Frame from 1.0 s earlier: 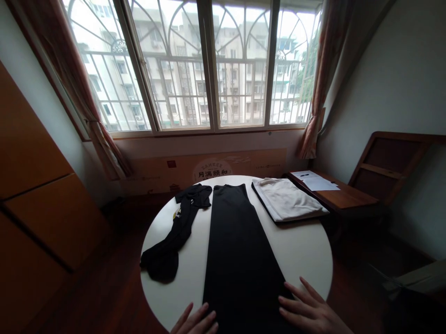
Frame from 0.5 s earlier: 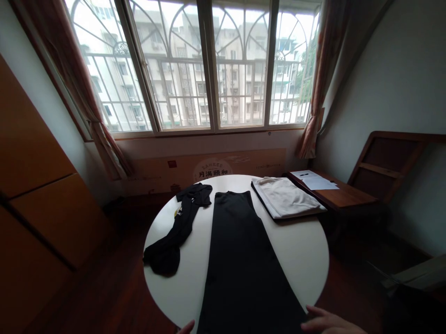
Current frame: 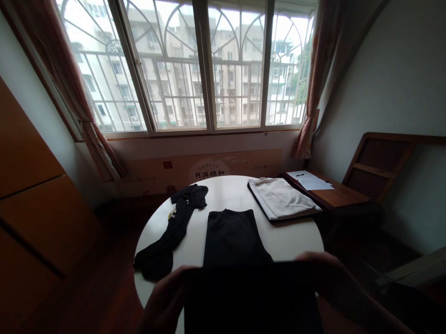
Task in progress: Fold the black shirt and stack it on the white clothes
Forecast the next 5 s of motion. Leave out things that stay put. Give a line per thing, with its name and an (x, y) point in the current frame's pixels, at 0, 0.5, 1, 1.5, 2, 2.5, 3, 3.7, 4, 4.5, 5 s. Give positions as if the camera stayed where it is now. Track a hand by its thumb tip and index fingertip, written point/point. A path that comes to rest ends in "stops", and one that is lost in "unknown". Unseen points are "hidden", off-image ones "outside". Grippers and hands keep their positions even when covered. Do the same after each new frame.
plain black shirt: (244, 274) (237, 256) (236, 249) (236, 249) (236, 245) (234, 244) (236, 242) (236, 242) (236, 242) (237, 240) (243, 233)
left hand: (188, 283)/(196, 276) (211, 210)/(211, 208) (238, 265)/(235, 243) (228, 230)/(223, 219) (228, 222)/(223, 212) (220, 233)/(215, 219) (224, 287)/(225, 254) (217, 276)/(229, 269) (209, 272)/(222, 268) (203, 272)/(221, 266) (213, 240)/(219, 237)
right hand: (300, 280)/(291, 274) (255, 209)/(251, 199) (238, 266)/(234, 244) (231, 236)/(232, 221) (234, 218)/(238, 208) (238, 222)/(239, 210) (261, 288)/(248, 257) (236, 288)/(229, 258) (257, 277)/(240, 259) (282, 262)/(260, 256) (284, 235)/(277, 233)

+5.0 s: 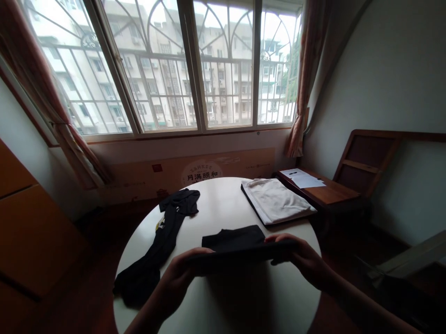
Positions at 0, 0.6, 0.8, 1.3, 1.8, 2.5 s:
plain black shirt: (237, 249) (268, 170) (270, 158) (274, 192) (275, 195) (270, 199)
left hand: (203, 262)/(211, 255) (251, 143)/(248, 145) (260, 154)/(257, 152) (264, 210)/(271, 207) (271, 222)/(277, 213) (276, 238)/(273, 218)
right hand: (282, 249)/(274, 246) (292, 143)/(288, 140) (293, 152)/(290, 150) (308, 200)/(299, 199) (306, 201)/(299, 201) (274, 189)/(274, 184)

